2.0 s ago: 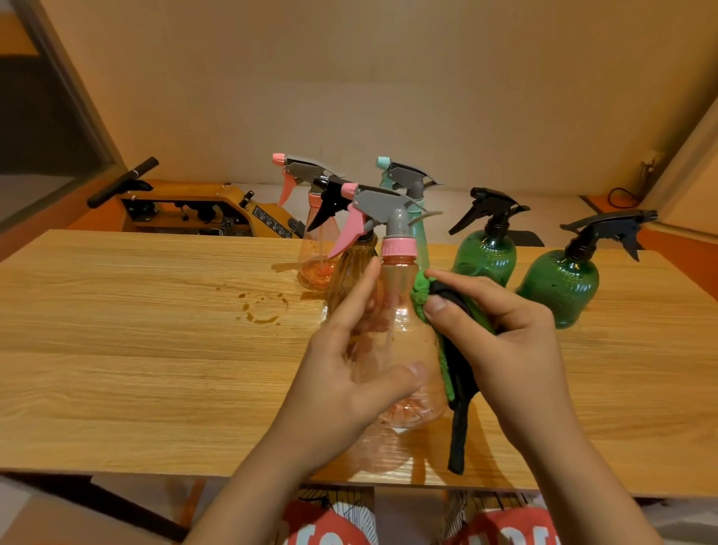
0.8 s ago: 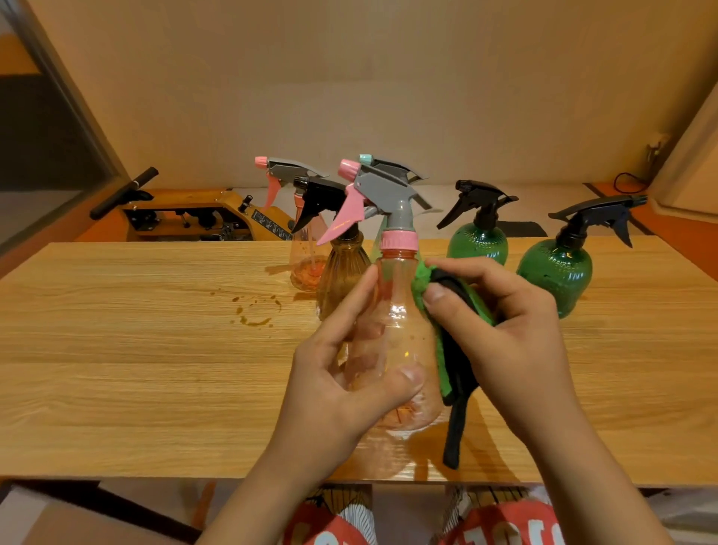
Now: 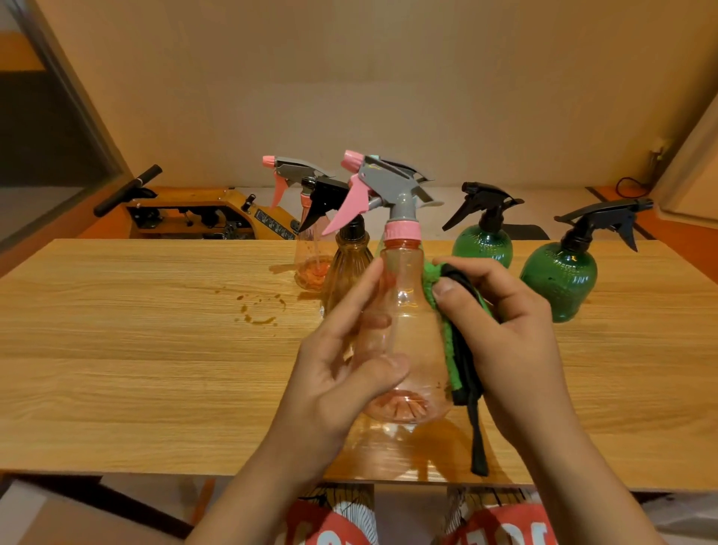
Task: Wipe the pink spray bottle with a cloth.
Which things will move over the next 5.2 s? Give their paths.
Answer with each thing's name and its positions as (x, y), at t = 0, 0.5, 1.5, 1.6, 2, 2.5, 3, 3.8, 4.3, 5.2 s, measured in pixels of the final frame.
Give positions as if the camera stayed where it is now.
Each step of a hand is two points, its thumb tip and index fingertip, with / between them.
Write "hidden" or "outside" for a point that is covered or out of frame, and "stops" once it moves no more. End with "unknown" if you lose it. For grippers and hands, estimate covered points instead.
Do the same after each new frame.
pink spray bottle with rounded body: (402, 310) (399, 312) (395, 307) (400, 313) (383, 303) (375, 303) (387, 299) (395, 288) (411, 297) (414, 282)
green and black cloth: (459, 339) (459, 337) (455, 343) (458, 344) (441, 352) (445, 350) (450, 344) (446, 343) (455, 339) (465, 332)
left hand: (412, 370)/(388, 266) (419, 379)/(386, 269) (392, 381)/(388, 268) (392, 382)/(386, 274) (383, 369)/(361, 272) (398, 389)/(387, 293) (395, 379)/(370, 272) (402, 374)/(371, 277) (398, 363)/(383, 277) (401, 352)/(380, 272)
right hand: (433, 286)/(431, 271) (432, 285)/(429, 267) (439, 288)/(429, 266) (432, 287)/(430, 269) (422, 315)/(417, 275) (425, 303)/(419, 272) (437, 291)/(433, 263) (434, 300)/(436, 267) (452, 290)/(447, 263) (467, 285)/(460, 252)

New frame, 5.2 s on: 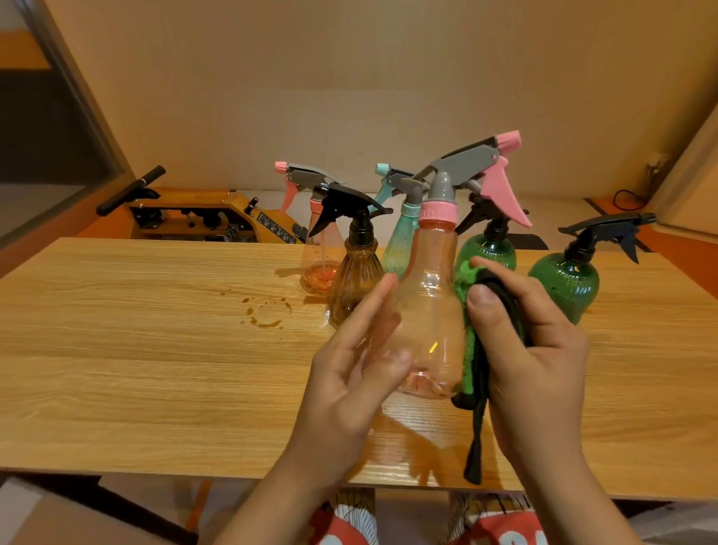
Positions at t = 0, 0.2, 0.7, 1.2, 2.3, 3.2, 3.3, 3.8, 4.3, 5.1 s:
pink spray bottle with rounded body: (427, 289) (423, 296) (430, 304) (418, 302) (424, 300) (415, 296) (413, 293) (401, 294) (422, 281) (412, 290)
green and black cloth: (477, 339) (473, 349) (471, 346) (469, 351) (470, 364) (466, 354) (467, 348) (457, 359) (478, 347) (465, 356)
left hand: (415, 358)/(393, 279) (419, 366)/(385, 276) (436, 358)/(396, 279) (436, 376)/(385, 282) (414, 359)/(397, 282) (415, 372)/(388, 283) (424, 379)/(384, 281) (403, 367)/(379, 284) (410, 359)/(392, 282) (436, 371)/(386, 275)
right hand: (480, 294)/(473, 261) (461, 317)/(462, 276) (472, 300)/(467, 272) (463, 308)/(460, 280) (466, 326)/(457, 288) (461, 315)/(459, 276) (465, 305)/(461, 271) (450, 323)/(445, 284) (483, 305)/(470, 274) (456, 314)/(453, 277)

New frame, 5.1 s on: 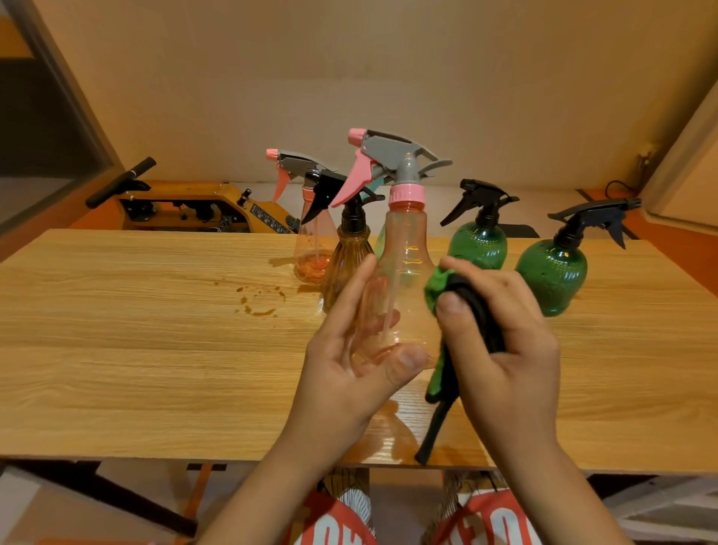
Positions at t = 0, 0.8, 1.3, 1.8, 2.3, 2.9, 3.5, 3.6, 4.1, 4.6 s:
pink spray bottle with rounded body: (402, 272) (400, 263) (412, 273) (409, 272) (414, 280) (405, 268) (406, 272) (412, 275) (396, 260) (439, 288)
green and black cloth: (453, 335) (452, 328) (455, 328) (457, 333) (461, 334) (458, 339) (455, 334) (461, 328) (448, 334) (502, 320)
left hand: (425, 351)/(377, 259) (410, 347)/(375, 260) (434, 343)/(387, 255) (390, 343)/(390, 267) (426, 354)/(405, 274) (417, 342)/(390, 262) (431, 369)/(381, 251) (421, 363)/(386, 255) (426, 357)/(377, 247) (437, 351)/(402, 241)
right hand: (445, 295)/(442, 260) (454, 285)/(447, 250) (463, 285)/(457, 252) (460, 292)/(453, 255) (454, 290)/(451, 250) (452, 301)/(446, 263) (454, 290)/(448, 252) (467, 281)/(455, 248) (442, 291)/(436, 249) (515, 260)/(499, 231)

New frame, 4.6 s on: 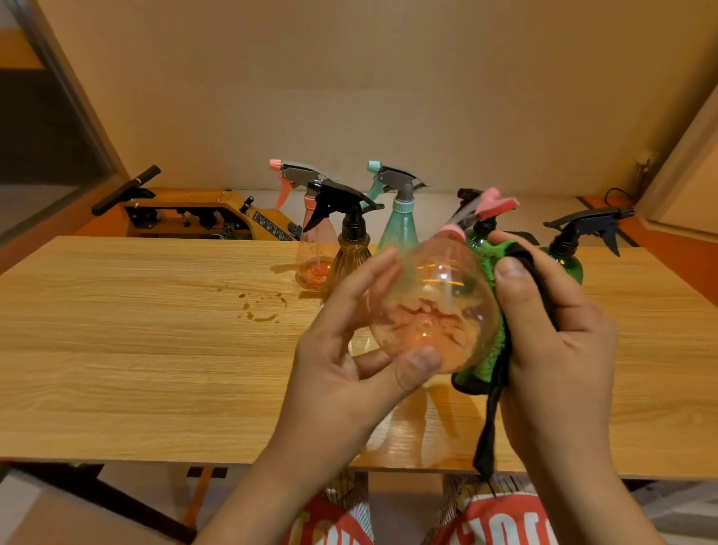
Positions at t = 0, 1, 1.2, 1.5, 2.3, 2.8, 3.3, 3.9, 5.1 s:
pink spray bottle with rounded body: (435, 294) (432, 302) (430, 304) (430, 317) (397, 326) (391, 334) (403, 330) (419, 334) (377, 328)
green and black cloth: (496, 326) (515, 313) (525, 286) (516, 277) (457, 319) (457, 331) (471, 339) (499, 335) (449, 346)
left hand: (434, 355)/(400, 250) (465, 396)/(401, 227) (457, 397)/(400, 221) (455, 406)/(412, 240) (455, 400)/(413, 245) (455, 406)/(416, 249) (455, 408)/(426, 265) (444, 397)/(413, 267) (398, 391)/(369, 264)
right hand: (508, 268)/(493, 240) (513, 258)/(509, 219) (501, 256)/(490, 205) (473, 269)/(453, 229) (428, 310)/(408, 269) (431, 325)/(410, 282) (445, 331)/(423, 292) (459, 329)/(436, 292) (422, 314)/(413, 284)

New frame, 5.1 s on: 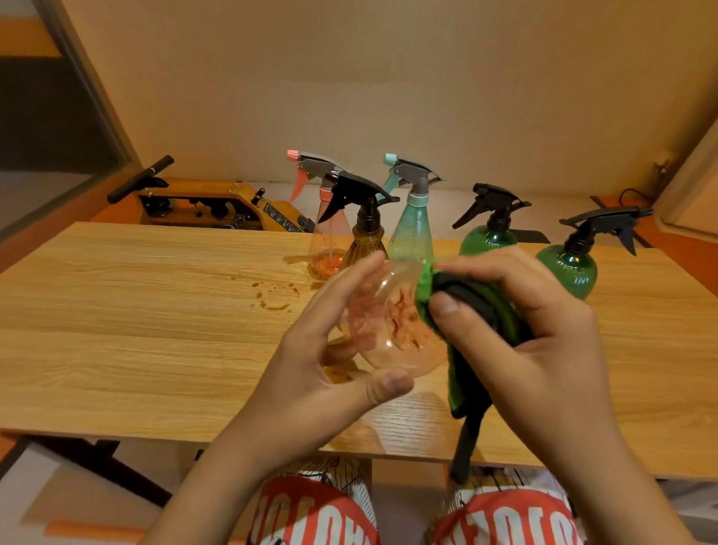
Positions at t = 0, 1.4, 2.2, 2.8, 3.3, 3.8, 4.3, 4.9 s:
pink spray bottle with rounded body: (395, 316) (407, 337) (393, 334) (342, 343) (278, 322) (264, 321) (235, 310) (235, 311)
green and black cloth: (467, 335) (475, 373) (464, 392) (404, 391) (332, 372) (318, 364) (291, 352) (330, 357)
left hand: (414, 378)/(389, 253) (394, 316)/(403, 265) (411, 392)/(376, 277) (336, 375)/(319, 282) (281, 350)/(253, 264) (259, 335)/(242, 284) (250, 326)/(202, 274) (261, 324)/(205, 279)
right hand: (441, 303)/(433, 273) (460, 317)/(433, 291) (450, 353)/(432, 315) (379, 364)/(371, 330) (305, 338)/(291, 308) (287, 333)/(277, 303) (271, 309)/(247, 288) (302, 312)/(286, 289)

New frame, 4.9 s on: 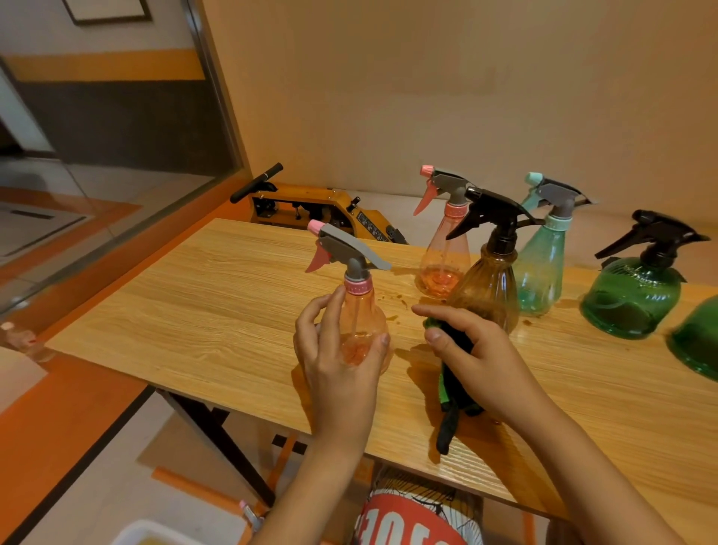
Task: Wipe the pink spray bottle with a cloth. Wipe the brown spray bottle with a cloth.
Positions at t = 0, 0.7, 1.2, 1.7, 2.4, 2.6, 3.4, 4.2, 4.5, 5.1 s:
green and black cloth: (453, 380) (540, 373) (610, 359) (597, 350) (650, 345) (646, 342) (637, 297) (608, 274) (577, 297) (578, 288)
brown ribbed spray bottle: (490, 276) (490, 276) (490, 276) (496, 283) (547, 344) (550, 346) (534, 355) (529, 340) (519, 341) (508, 335)
left hand: (385, 334)/(348, 285) (452, 355)/(412, 299) (511, 322)/(465, 255) (512, 316)/(474, 256) (572, 371)/(542, 289) (575, 382)/(535, 287) (567, 394)/(523, 300) (541, 372)/(519, 288) (539, 373)/(508, 290) (527, 370)/(496, 289)
right hand: (426, 329)/(413, 303) (507, 329)/(515, 297) (581, 319)/(583, 299) (567, 315)/(567, 291) (629, 311)/(619, 272) (625, 304)/(619, 263) (605, 270)/(608, 227) (582, 263)/(582, 229) (550, 292)/(543, 258) (554, 270)/(559, 238)

